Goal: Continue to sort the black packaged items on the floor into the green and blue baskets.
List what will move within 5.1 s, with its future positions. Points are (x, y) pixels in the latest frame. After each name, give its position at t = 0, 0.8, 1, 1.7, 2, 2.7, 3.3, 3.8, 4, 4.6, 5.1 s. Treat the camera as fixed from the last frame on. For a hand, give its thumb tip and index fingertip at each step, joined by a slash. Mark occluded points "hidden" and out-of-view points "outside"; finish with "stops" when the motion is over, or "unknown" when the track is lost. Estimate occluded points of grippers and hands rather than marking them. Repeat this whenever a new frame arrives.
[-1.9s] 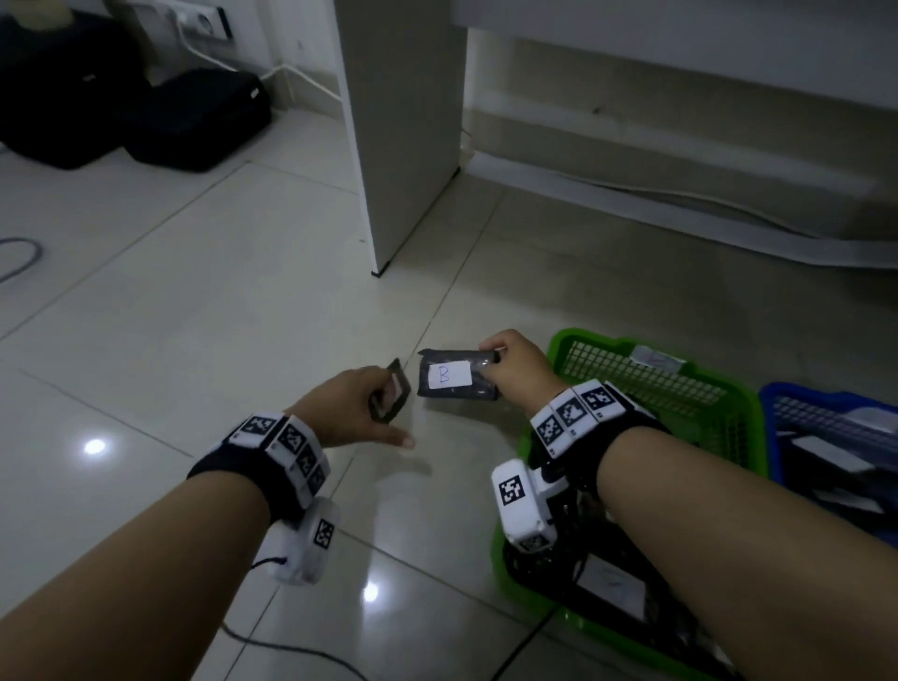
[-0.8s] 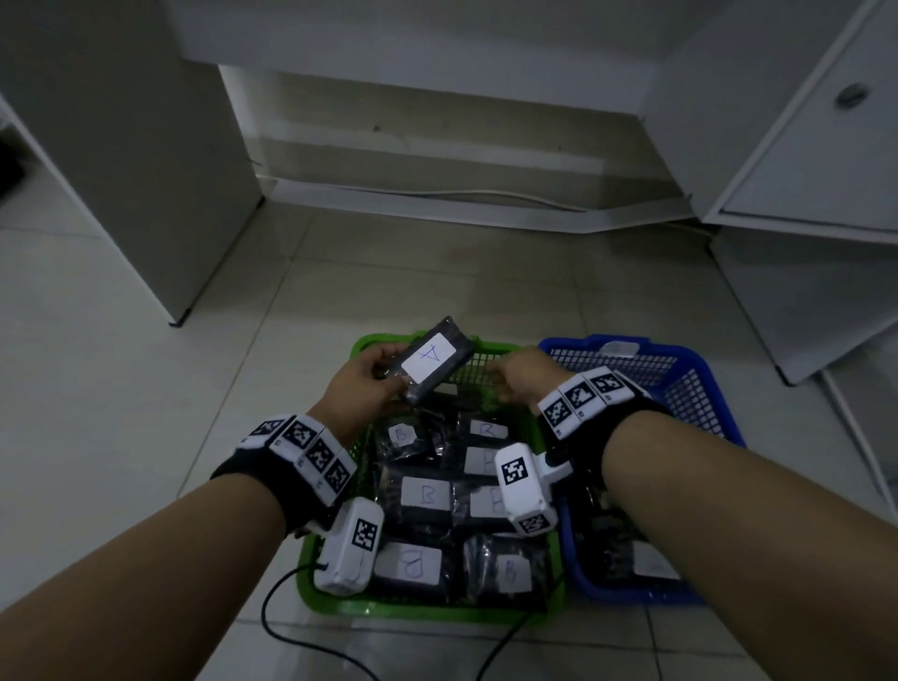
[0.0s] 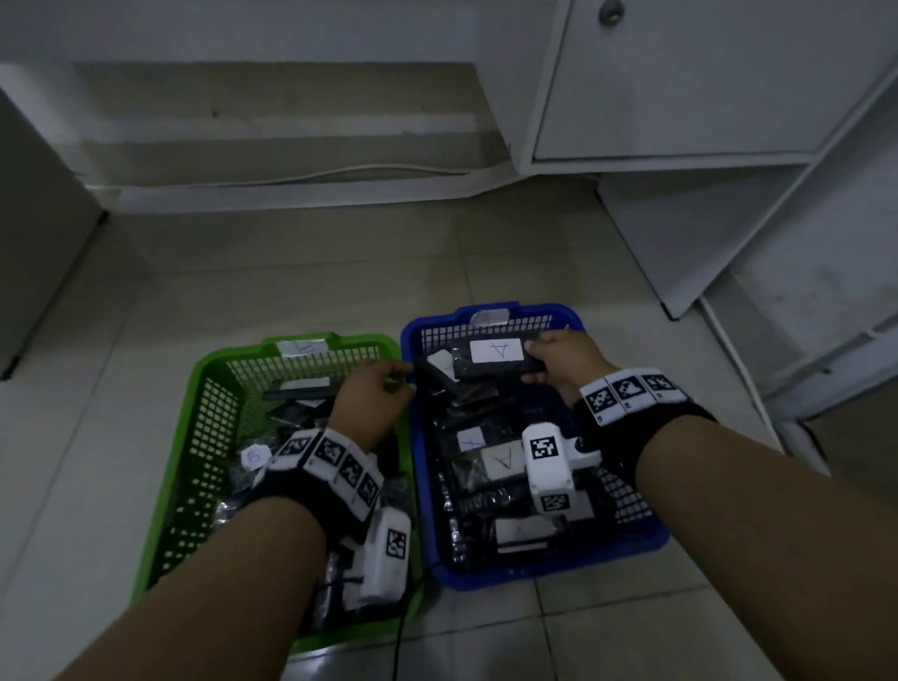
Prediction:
black package labeled A: (494, 352) (506, 350) (523, 357) (529, 380) (523, 389) (514, 371) (520, 376) (526, 379) (528, 381) (526, 375) (540, 366)
left hand: (410, 387)/(413, 370) (442, 407)/(438, 369) (448, 399)/(443, 368) (466, 394)/(449, 364) (471, 371)/(450, 363) (419, 366)/(426, 357) (391, 377)/(407, 367) (464, 390)/(445, 380) (474, 382)/(448, 373) (470, 384)/(461, 366) (470, 386)/(461, 366)
right hand: (524, 347)/(523, 351) (520, 359)/(530, 357) (541, 357)/(548, 369) (558, 386)/(551, 377) (553, 372)/(540, 370) (502, 370)/(499, 357) (486, 362)/(484, 353) (507, 329)/(502, 335) (548, 344)/(552, 330) (507, 390)/(523, 345) (541, 367)/(530, 354)

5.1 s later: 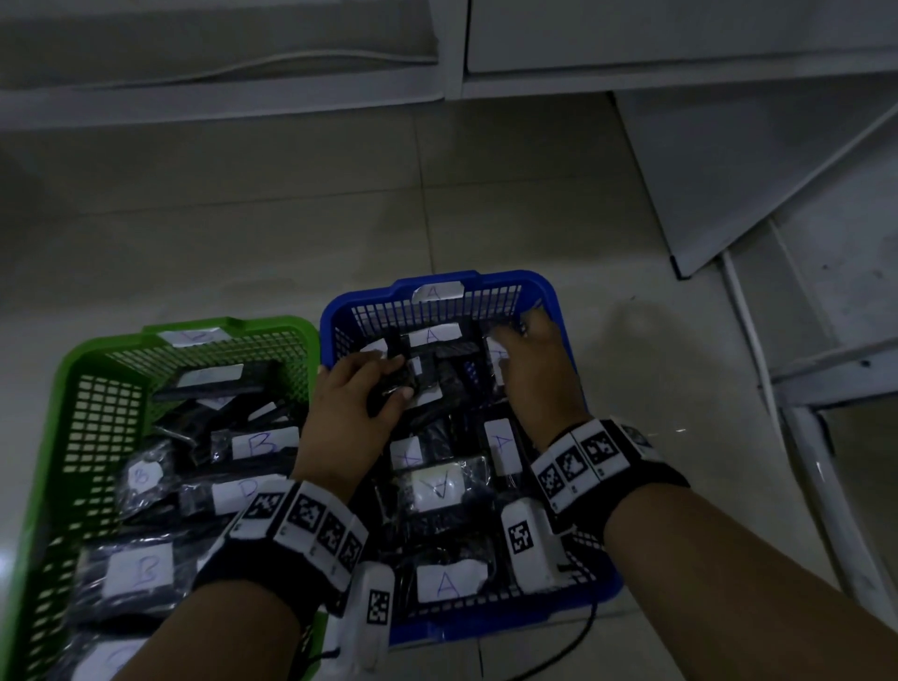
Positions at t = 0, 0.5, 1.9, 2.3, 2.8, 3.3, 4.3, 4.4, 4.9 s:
black package labeled A: (497, 359) hidden (486, 338) (503, 343) stops
small black package labeled A: hidden hidden hidden hidden hidden hidden (411, 362) (412, 361) (415, 335)
black package labeled A: (429, 396) (429, 396) (429, 396) (428, 365) (435, 352) (419, 362) (379, 325) (381, 324) (392, 320)
left hand: (404, 389)/(397, 360) (400, 401)/(392, 365) (378, 395)/(381, 362) (350, 361)/(343, 333) (361, 369)/(354, 336) (386, 387)/(391, 357) (372, 385)/(364, 320) (363, 386)/(364, 320) (354, 385)/(368, 322)
right hand: (503, 353)/(492, 334) (461, 349)/(466, 327) (489, 351)/(501, 321) (443, 358)/(445, 353) (454, 349)/(458, 357) (470, 363)/(471, 346) (411, 395)/(423, 326) (416, 390)/(428, 326) (415, 369)/(435, 315)

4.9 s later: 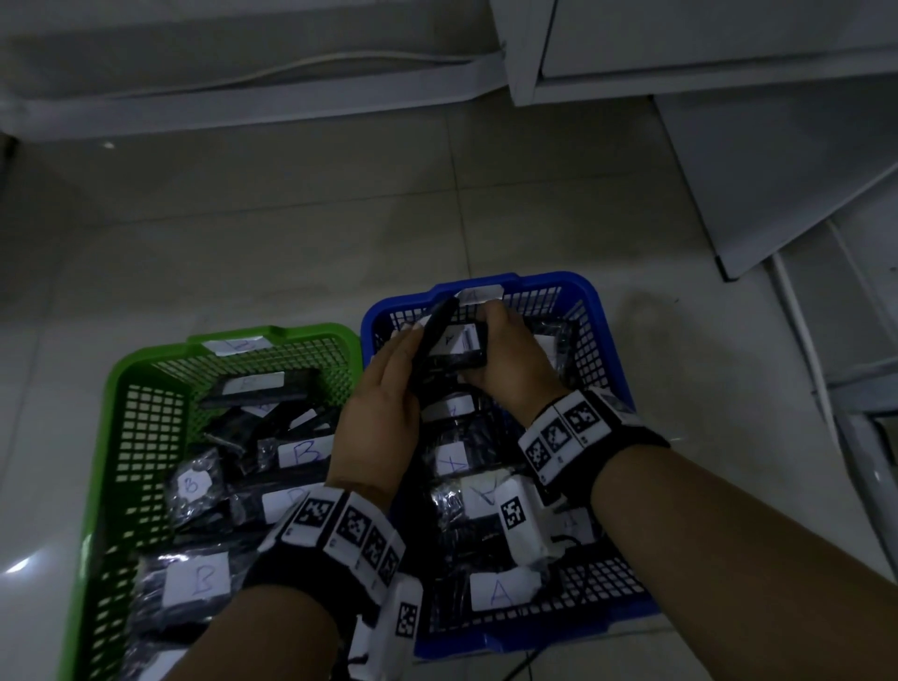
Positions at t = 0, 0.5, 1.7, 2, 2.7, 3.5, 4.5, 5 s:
black package with yellowish A label: (474, 496) (474, 496) (488, 489) (486, 486) (490, 499) hidden (494, 504) (498, 506)
black package labeled A: (548, 452) (548, 452) (556, 487) (544, 477) (584, 540) (572, 541) (552, 516) (576, 522)
black package labeled A: (435, 329) (503, 372) hidden hidden hidden hidden hidden hidden
left hand: (399, 395)/(414, 331) (448, 419)/(474, 366) (476, 536)/(483, 467) (472, 537)/(481, 460) (480, 545)/(497, 469) (497, 597)/(481, 553) (501, 593)/(506, 553) (474, 541)/(480, 512)
right hand: (457, 377)/(476, 322) (527, 346)/(533, 326) (548, 475)/(536, 431) (528, 501)/(527, 418) (549, 492)/(544, 445) (582, 555)/(625, 550) (563, 591)/(547, 521) (581, 581)/(568, 489)

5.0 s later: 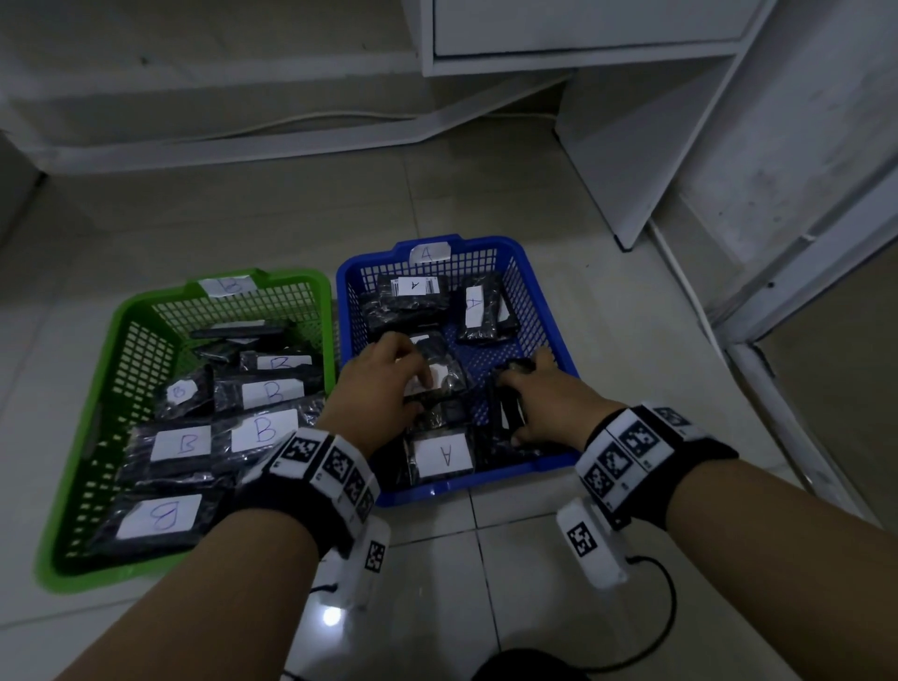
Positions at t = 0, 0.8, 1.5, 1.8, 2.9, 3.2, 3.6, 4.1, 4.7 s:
black package with yellowish A label: (438, 376) (437, 383) (431, 382) (433, 380) (434, 387) (430, 389) (409, 392) (422, 390) (421, 389)
black package labeled A: (507, 403) (490, 415) (509, 423) (487, 391) (494, 417) (501, 403) (533, 382) stops
left hand: (421, 412)/(425, 387) (428, 424)/(429, 406) (430, 454)/(414, 438) (428, 453)/(425, 409) (421, 407)/(427, 365) (411, 406)/(416, 361) (377, 390)/(395, 369) (395, 393)/(403, 358) (423, 403)/(411, 355)
right hand: (513, 447)/(500, 382) (488, 465)/(482, 420) (508, 444)/(493, 435) (484, 356)/(480, 350) (503, 447)/(501, 386) (505, 377)/(498, 355) (423, 435)/(416, 418) (452, 368)/(440, 359) (499, 332)/(490, 319)

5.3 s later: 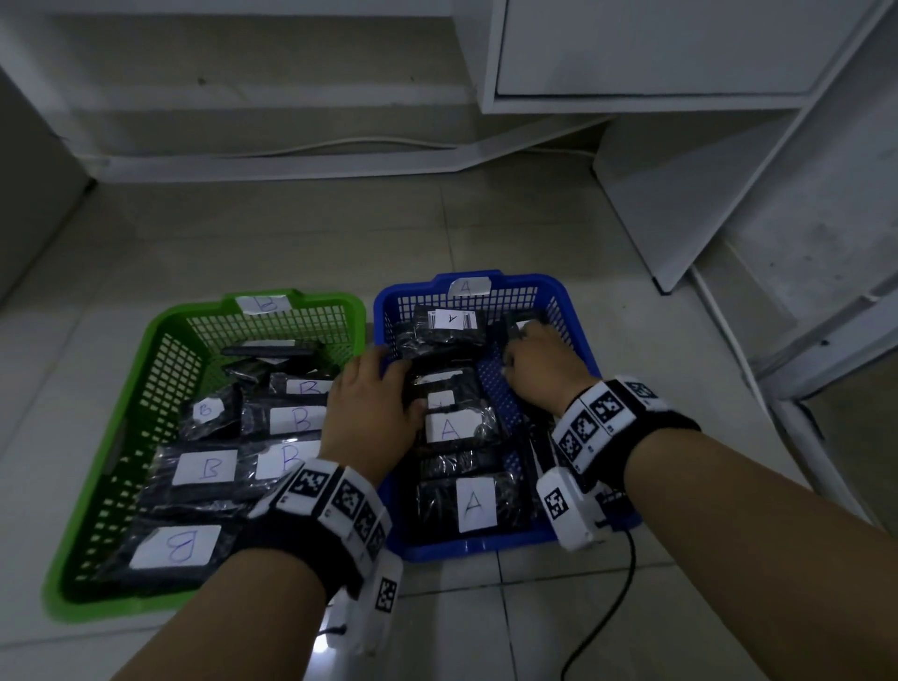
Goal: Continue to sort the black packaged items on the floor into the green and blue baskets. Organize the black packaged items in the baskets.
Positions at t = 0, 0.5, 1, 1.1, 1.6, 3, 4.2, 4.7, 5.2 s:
black package labeled B: (271, 347) (271, 347) (271, 347) (271, 347) (271, 347) (284, 338) (273, 346) (285, 306) (277, 304)
small black package labeled A: (452, 323) (426, 325) stops
left hand: (416, 400)/(402, 356) (397, 397)/(377, 352) (388, 401)/(379, 360) (371, 405)/(372, 370) (185, 493)/(197, 457) (182, 394)/(194, 371) (238, 365)/(226, 357) (212, 358)/(210, 343) (246, 376)/(220, 342)
right hand: (501, 365)/(502, 352) (457, 346)/(451, 338) (437, 385)/(435, 362) (432, 390)/(427, 370) (302, 475)/(299, 420) (274, 341)/(273, 315) (276, 339)/(270, 312) (294, 304)/(291, 292) (288, 307)/(290, 290)

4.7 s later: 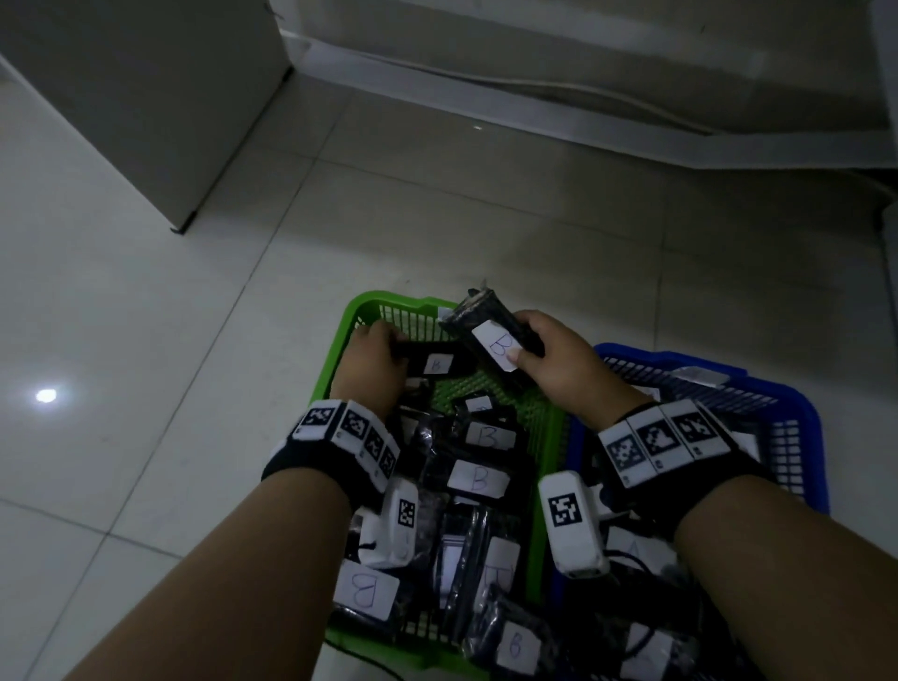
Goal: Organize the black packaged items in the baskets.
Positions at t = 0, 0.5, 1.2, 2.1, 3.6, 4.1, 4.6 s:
black package labeled B: (491, 337) (489, 338) (434, 369) (419, 347) (412, 337) stops
small black package labeled B: hidden hidden hidden hidden (456, 364) (496, 366) (491, 368)
left hand: (399, 360)/(397, 339) (422, 382)/(403, 334) (382, 387)/(382, 347) (390, 371)/(390, 331) (454, 385)/(434, 355) (464, 422)/(455, 394) (446, 423)/(434, 412)
right hand: (508, 347)/(503, 324) (502, 351)/(504, 324) (453, 372)/(470, 347) (487, 379)/(478, 378) (472, 357)/(482, 346) (509, 362)/(519, 343) (492, 401)/(495, 372)

